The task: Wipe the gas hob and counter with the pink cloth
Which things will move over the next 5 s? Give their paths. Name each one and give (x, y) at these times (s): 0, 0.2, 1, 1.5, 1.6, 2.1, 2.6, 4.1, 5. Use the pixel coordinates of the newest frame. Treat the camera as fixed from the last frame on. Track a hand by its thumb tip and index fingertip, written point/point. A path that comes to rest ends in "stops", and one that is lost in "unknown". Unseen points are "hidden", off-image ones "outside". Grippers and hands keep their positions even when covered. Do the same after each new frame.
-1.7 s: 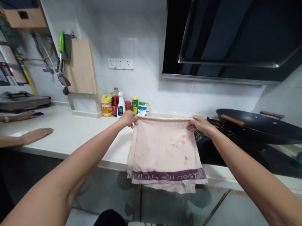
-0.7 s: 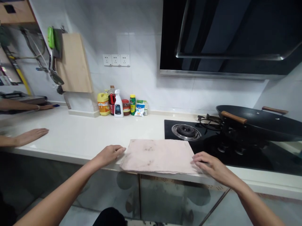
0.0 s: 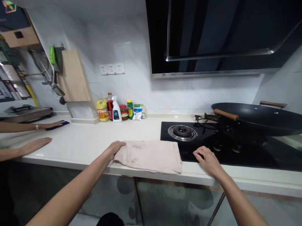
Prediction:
pink cloth: (149, 156) (147, 154) (163, 156) (166, 151) (165, 146) (160, 130) (155, 120) (143, 128) (118, 150)
left hand: (128, 144)/(125, 145) (128, 139)/(125, 140) (159, 144)/(159, 143) (179, 155)/(176, 146) (178, 150)/(174, 142) (169, 132)/(167, 128) (161, 120)/(159, 118) (150, 127)/(147, 123) (127, 150)/(125, 142)
right hand: (195, 154)/(193, 157) (195, 153)/(193, 156) (195, 153)/(193, 156) (194, 153)/(193, 157) (192, 149)/(191, 152) (162, 138)/(162, 141) (166, 143)/(168, 145) (171, 135)/(171, 139) (176, 132)/(176, 135)

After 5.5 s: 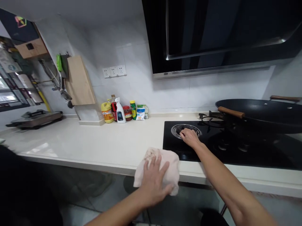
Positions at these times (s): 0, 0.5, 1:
pink cloth: (158, 169) (163, 164) (137, 164)
left hand: (170, 186)/(168, 163) (155, 183)/(162, 166) (120, 151)/(121, 150)
right hand: (181, 132)/(182, 136) (148, 183)/(151, 161) (130, 179)/(128, 159)

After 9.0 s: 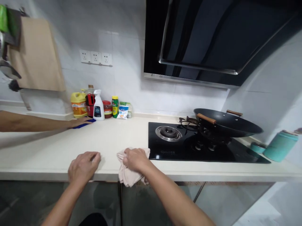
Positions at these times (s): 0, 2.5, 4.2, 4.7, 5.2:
pink cloth: (133, 168) hidden (75, 161) (75, 161) (73, 160)
white spray bottle: (98, 107) (98, 107) (98, 107) (102, 115) (107, 128)
left hand: (96, 156)/(97, 155) (97, 155)/(98, 157) (69, 155)/(72, 147) (69, 155)/(70, 147) (57, 150)/(63, 148)

